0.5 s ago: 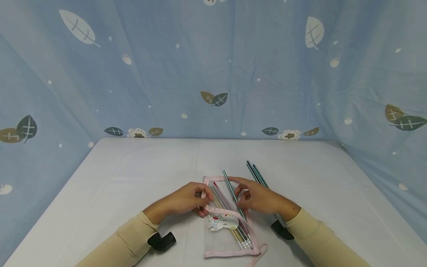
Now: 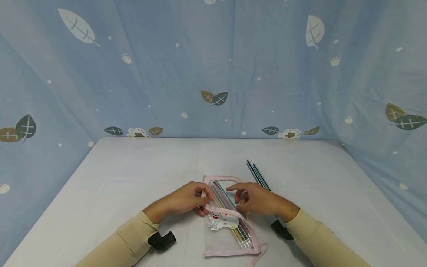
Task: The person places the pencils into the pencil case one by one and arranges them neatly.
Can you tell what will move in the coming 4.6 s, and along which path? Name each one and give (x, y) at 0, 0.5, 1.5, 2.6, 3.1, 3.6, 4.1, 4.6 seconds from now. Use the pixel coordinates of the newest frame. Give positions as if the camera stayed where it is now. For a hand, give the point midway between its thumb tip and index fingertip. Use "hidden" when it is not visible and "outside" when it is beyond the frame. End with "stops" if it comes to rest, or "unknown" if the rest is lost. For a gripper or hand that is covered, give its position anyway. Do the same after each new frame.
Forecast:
dark blue striped pencil: (264, 182) (264, 182) (264, 182) (264, 182) (264, 182) (264, 182) (271, 196) (275, 195)
right hand: (229, 201) (229, 205) (229, 208) (253, 173) (259, 175) (262, 178) (264, 178) (267, 179)

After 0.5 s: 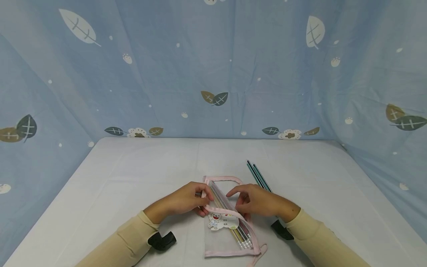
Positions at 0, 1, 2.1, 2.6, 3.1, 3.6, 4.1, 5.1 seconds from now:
dark blue striped pencil: (264, 182) (264, 182) (264, 182) (264, 182) (264, 182) (271, 197) (276, 195) (271, 188)
right hand: (229, 206) (229, 208) (253, 174) (260, 175) (263, 178) (264, 178) (267, 180) (264, 170)

